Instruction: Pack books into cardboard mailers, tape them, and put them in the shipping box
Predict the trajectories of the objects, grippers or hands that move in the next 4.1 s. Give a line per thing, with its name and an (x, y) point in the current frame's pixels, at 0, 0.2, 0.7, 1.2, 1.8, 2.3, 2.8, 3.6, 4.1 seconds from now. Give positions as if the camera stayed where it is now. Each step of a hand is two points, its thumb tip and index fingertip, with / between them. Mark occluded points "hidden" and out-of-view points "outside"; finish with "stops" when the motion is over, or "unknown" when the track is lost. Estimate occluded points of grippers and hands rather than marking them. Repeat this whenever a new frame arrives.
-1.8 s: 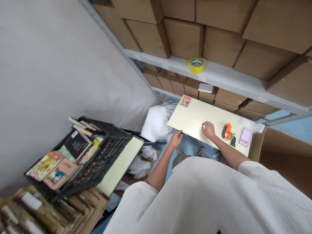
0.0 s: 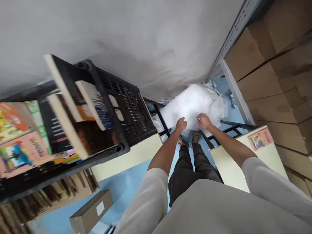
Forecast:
translucent white wrapping sheet: hidden hidden (186, 121) (186, 117) (182, 113) (192, 107) (203, 113) (228, 147) (220, 145)
left hand: (186, 122)/(187, 118) (184, 118)/(184, 114) (180, 115)/(180, 112) (177, 110)/(175, 104) (178, 102)/(174, 93) (189, 112)/(193, 102) (198, 126)/(200, 126) (233, 173)/(234, 173) (232, 172)/(239, 166)
right hand: (198, 120)/(196, 119) (195, 118)/(193, 116) (192, 118)/(190, 116) (195, 118)/(194, 115) (192, 117)/(192, 113) (198, 105)/(198, 97) (217, 128)/(214, 122) (247, 194)/(245, 185) (240, 187)/(242, 179)

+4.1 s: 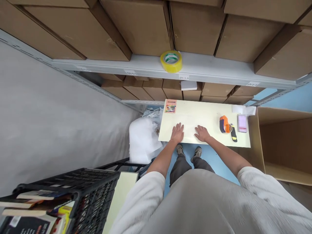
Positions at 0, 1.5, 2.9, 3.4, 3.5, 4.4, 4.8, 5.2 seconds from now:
small pink book: (170, 106) (169, 106) (194, 126) (194, 125) (194, 125) (191, 126) stops
left hand: (182, 133)/(183, 126) (173, 123)/(172, 113) (188, 137)/(191, 129) (195, 138)/(200, 130) (196, 138)/(201, 131) (188, 135)/(193, 128) (186, 134)/(192, 126) (189, 134)/(192, 128)
right hand: (195, 134)/(195, 128) (172, 111)/(173, 111) (201, 131)/(200, 130) (204, 132)/(206, 131) (204, 132)/(206, 131) (195, 131)/(196, 127) (193, 132)/(192, 128) (197, 131)/(198, 128)

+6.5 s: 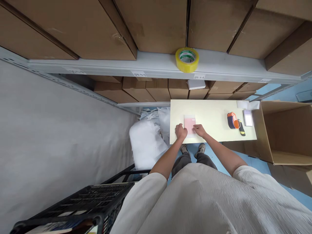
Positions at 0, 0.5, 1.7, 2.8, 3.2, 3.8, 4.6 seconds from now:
black and yellow utility knife: (242, 129) (242, 129) (242, 129) (244, 123) (236, 122) (196, 130) (185, 121)
left hand: (184, 128)/(182, 125) (186, 128)/(183, 124) (204, 129)/(204, 124) (215, 136)/(215, 133) (208, 137)/(209, 134) (180, 140)/(182, 137) (174, 141)/(177, 136)
right hand: (193, 128)/(192, 126) (194, 128)/(193, 125) (233, 128)/(230, 126) (241, 127)/(242, 124) (237, 122)/(233, 123) (195, 129)/(196, 131) (186, 122)/(186, 123)

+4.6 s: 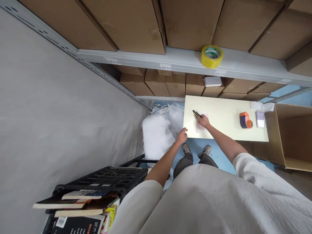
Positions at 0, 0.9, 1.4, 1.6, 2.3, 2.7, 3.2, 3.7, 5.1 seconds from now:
black and yellow utility knife: (198, 116) (199, 133) (208, 123) (216, 122) (243, 122) (256, 121) (254, 119) (253, 68) (260, 70)
left hand: (185, 134)/(188, 130) (185, 135)/(187, 129) (187, 134)/(188, 128) (193, 132)/(194, 125) (208, 129)/(208, 125) (207, 129)/(208, 125) (207, 129)/(207, 125) (205, 130)/(205, 124) (195, 122)/(195, 119)
right hand: (198, 117)/(198, 118) (201, 135)/(202, 136) (209, 124)/(210, 128) (217, 122)/(217, 126) unknown

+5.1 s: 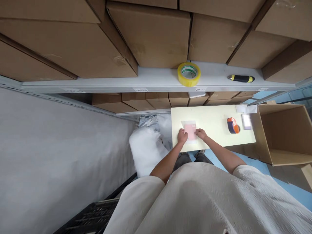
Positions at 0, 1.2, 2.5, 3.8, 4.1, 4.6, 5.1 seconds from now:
small pink book: (190, 131) (180, 122) (184, 120) stops
translucent white wrapping sheet: (190, 130) (180, 122) (184, 121) stops
left hand: (186, 133)/(185, 130) (177, 128)/(177, 123) outside outside unknown
right hand: (195, 133)/(195, 131) (191, 125)/(191, 124) (168, 216)/(164, 219) outside outside unknown

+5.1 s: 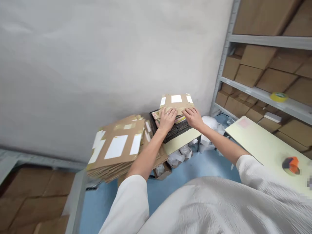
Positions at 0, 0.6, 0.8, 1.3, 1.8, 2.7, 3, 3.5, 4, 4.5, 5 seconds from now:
flat cardboard mailer with white labels: (176, 105) (251, 115) (262, 124) (266, 132) (262, 134) (262, 136) (262, 136) (262, 137) (262, 135) stops
left hand: (175, 116)/(180, 111) (243, 121)/(249, 123) (253, 128)/(259, 131) (251, 136)/(258, 140) (247, 139)/(253, 140) (250, 145)/(254, 144) (249, 142)/(253, 142) (248, 144)/(253, 144) (248, 140)/(253, 139) (247, 133)/(248, 133) (247, 130)/(247, 127)
right hand: (186, 117)/(180, 112) (252, 127)/(248, 122) (262, 136)/(259, 131) (260, 143)/(259, 142) (259, 146)/(258, 146) (265, 148)/(265, 143) (264, 150)/(265, 145) (264, 152)/(266, 148) (260, 148)/(260, 148) (268, 148)/(270, 149) (269, 148)/(273, 150)

